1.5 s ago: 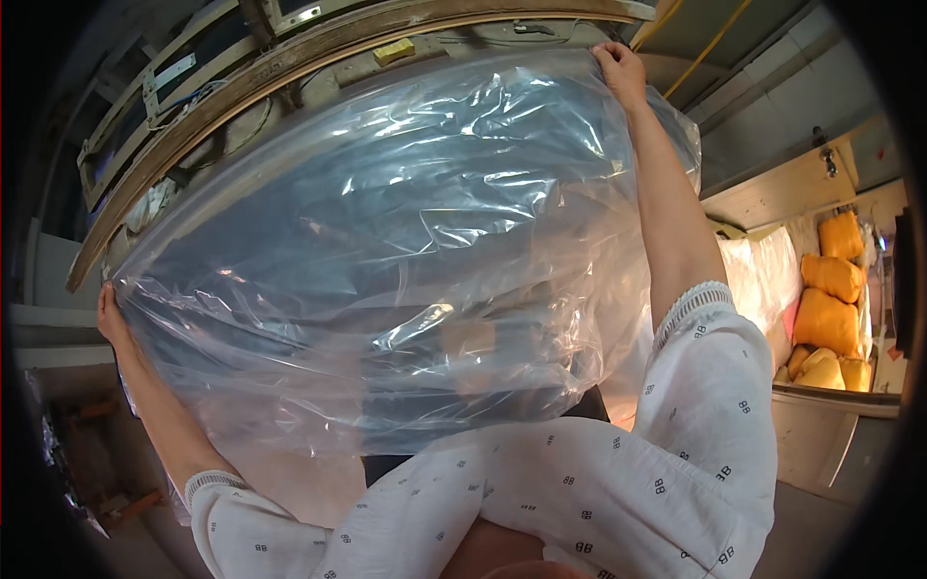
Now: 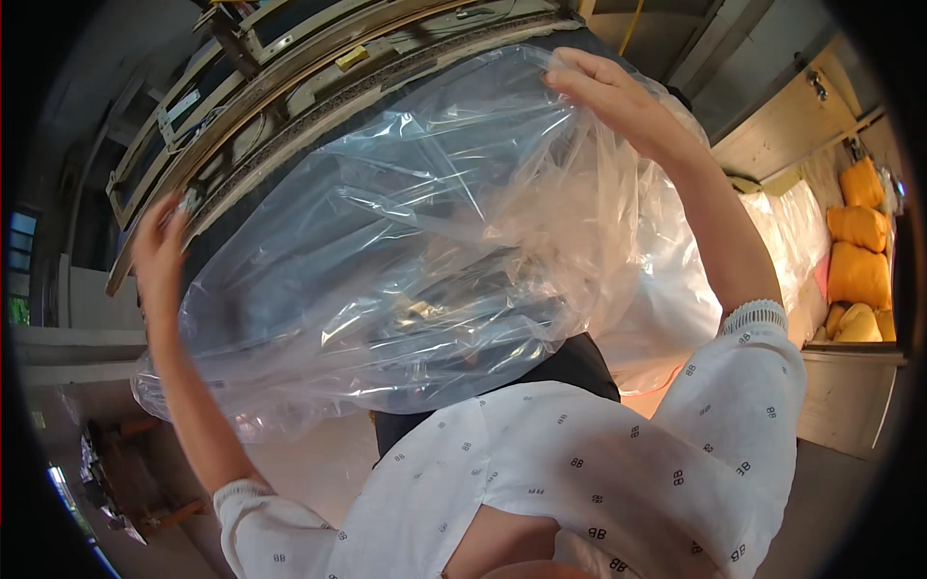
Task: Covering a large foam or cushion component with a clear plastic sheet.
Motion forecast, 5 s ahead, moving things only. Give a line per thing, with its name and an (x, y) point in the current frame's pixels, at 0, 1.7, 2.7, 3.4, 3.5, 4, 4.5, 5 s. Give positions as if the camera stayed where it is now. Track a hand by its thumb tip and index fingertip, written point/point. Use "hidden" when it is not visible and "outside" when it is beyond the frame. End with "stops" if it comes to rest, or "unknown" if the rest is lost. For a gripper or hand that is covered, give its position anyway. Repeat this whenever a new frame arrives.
large clear plastic sheet: (420, 253) (535, 261) (352, 322) (352, 349) (396, 324) (403, 274) (423, 276) (395, 279)
left hand: (179, 222)/(171, 207) (147, 331)/(148, 338) (162, 310)/(164, 310) (167, 293)/(167, 292) (173, 290)/(172, 288) (164, 316)/(165, 315) (163, 338)/(164, 336) (134, 412)/(134, 405)
right hand: (553, 78)/(568, 93) (789, 67)/(782, 55) (554, 16)/(562, 8) (667, 214)/(654, 226) (674, 167)/(659, 165) (588, 81)/(593, 51) (586, 118)/(576, 98) (490, 91)/(494, 78)

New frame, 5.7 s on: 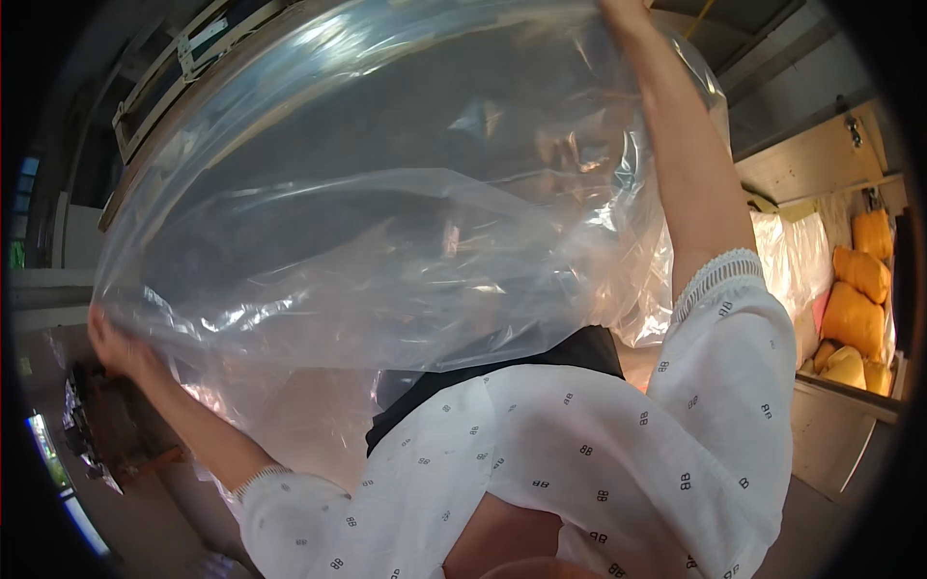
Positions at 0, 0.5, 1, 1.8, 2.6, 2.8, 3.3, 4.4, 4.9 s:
large clear plastic sheet: (398, 217) (411, 188) (414, 182) (382, 237) (479, 290) (523, 266) (535, 214) (502, 247) (510, 255)
left hand: (103, 311)/(101, 304) (159, 193)/(157, 194) (148, 211)/(154, 213) (87, 387)/(88, 379) (346, 155)/(347, 131) (513, 114)/(525, 89) (420, 74)/(432, 74) (136, 246)/(133, 247) (130, 252)/(133, 257)
right hand: outside outside outside (514, 58)/(520, 51) (543, 176)/(517, 126) (556, 180)/(531, 118) (608, 99)/(597, 66) (783, 142)/(785, 145) (722, 209)/(718, 202)

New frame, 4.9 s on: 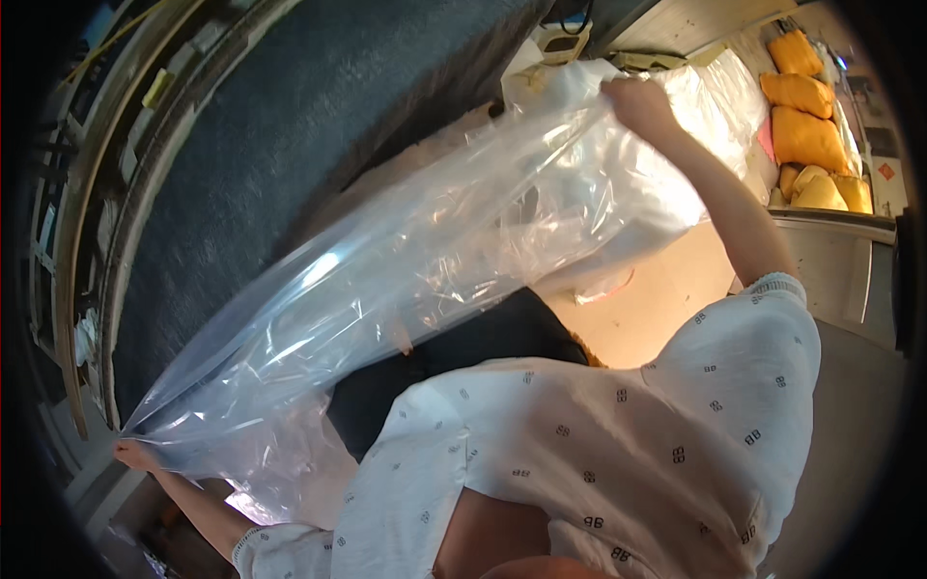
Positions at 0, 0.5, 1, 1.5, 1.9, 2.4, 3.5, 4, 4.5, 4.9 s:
large clear plastic sheet: (391, 275) (368, 206) (362, 204) (270, 341) (273, 337) (229, 386) (342, 265) (345, 247) (339, 248) (347, 281)
left hand: (117, 441)/(121, 441) (141, 466)/(141, 465) (144, 468)/(146, 469) (127, 425)/(127, 425) (126, 439)/(126, 434) (123, 438)/(122, 435) (121, 405)/(124, 398) (152, 482)/(154, 485) (154, 490)/(153, 490) (163, 513)/(159, 510)
right hand: (613, 100)/(605, 92) outside outside outside (135, 388)/(131, 368) (332, 427)/(335, 413) unknown

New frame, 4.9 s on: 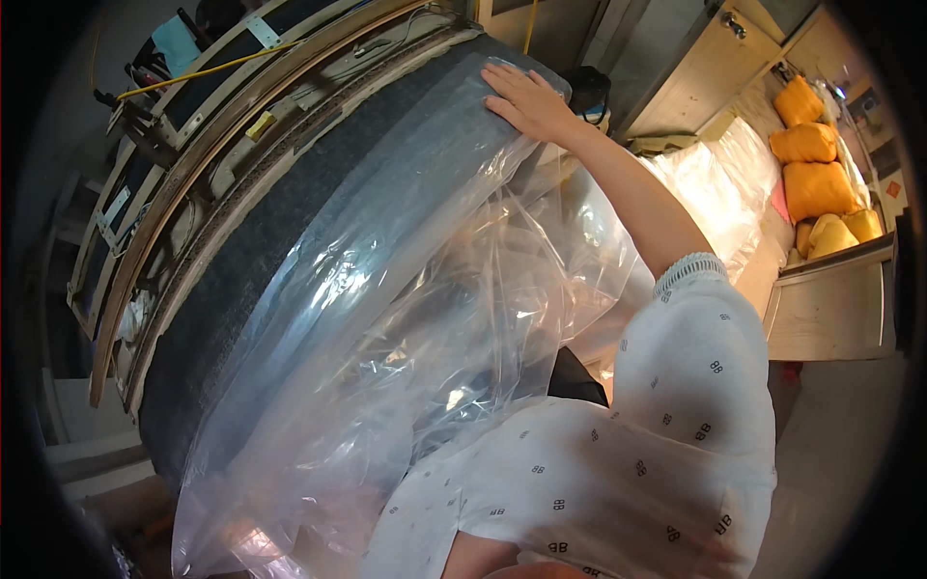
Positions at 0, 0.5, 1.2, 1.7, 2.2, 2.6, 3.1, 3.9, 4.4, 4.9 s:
large clear plastic sheet: (398, 318) (405, 372) (373, 383) (328, 359) (308, 330) (305, 331) (295, 339) (278, 397) (287, 404) (362, 329)
left hand: (153, 508)/(150, 505) outside outside (139, 418)/(139, 417) (129, 381)/(129, 382) (130, 401)/(133, 401) (127, 395)/(136, 395) (137, 485)/(136, 480) (136, 504)/(138, 497) (131, 499)/(130, 503)
right hand: (492, 103)/(493, 71) (407, 220)/(373, 191) (336, 196)/(337, 190) (468, 21)/(475, 16) (464, 19)/(471, 20) (479, 11)/(490, 11) (470, 9)/(477, 11) (532, 49)/(539, 34) (524, 55)/(528, 42) (464, 140)/(450, 104)

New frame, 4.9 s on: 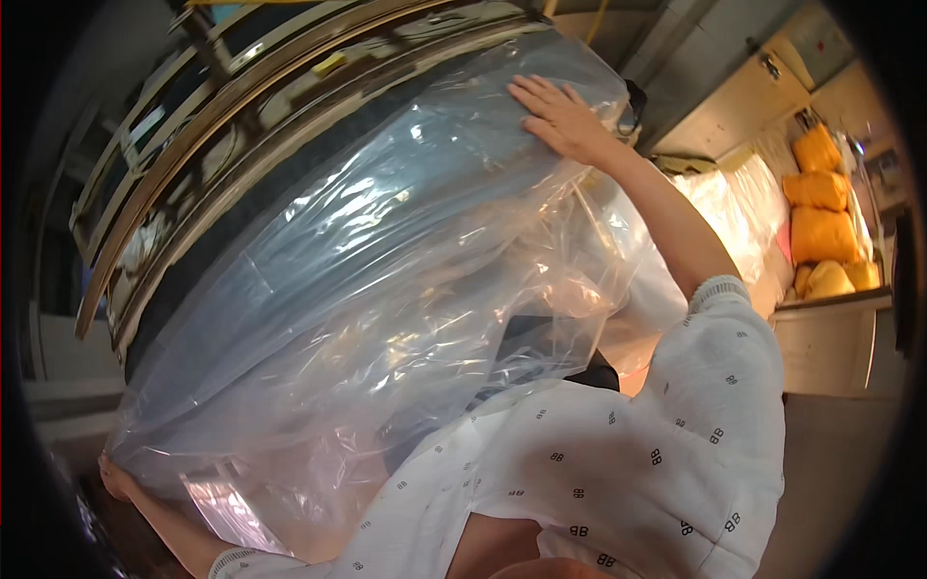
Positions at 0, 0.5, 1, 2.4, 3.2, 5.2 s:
large clear plastic sheet: (398, 289) (439, 249) (404, 273) (362, 271) (361, 264) (293, 295)
left hand: (104, 447)/(101, 452) (233, 259)/(229, 259) (174, 438)/(168, 431) (138, 285)/(139, 302) (136, 358)/(130, 356) unknown
right hand: (531, 124)/(522, 89) (553, 72)/(562, 54) (492, 99)/(485, 81) (475, 32)/(491, 29) (477, 63)/(481, 64) (586, 241)/(575, 231)

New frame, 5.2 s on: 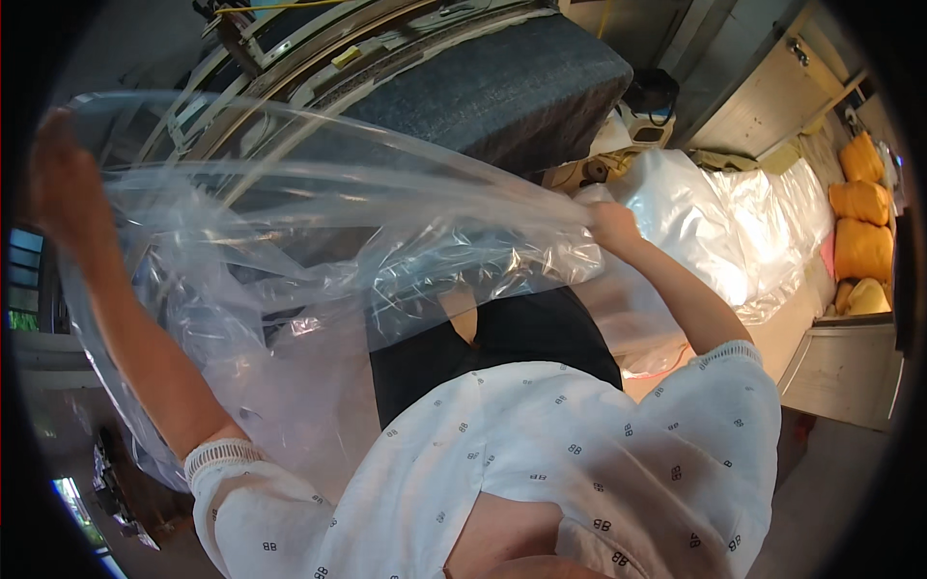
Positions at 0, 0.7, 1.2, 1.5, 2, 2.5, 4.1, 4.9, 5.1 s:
large clear plastic sheet: (311, 261) (428, 232) (408, 259) (409, 243) (392, 227) hidden (433, 165) stops
clear plastic sheet: hidden hidden hidden hidden hidden (665, 254) (701, 254) (331, 365) (312, 378)
right hand: (596, 221)/(586, 210) (558, 25)/(576, 5) (551, 44)/(569, 27) (615, 26)/(621, 17) (618, 181)/(614, 185) (637, 228)/(654, 238) (778, 214)/(776, 197) (288, 387)/(255, 357) (302, 297)/(270, 274)

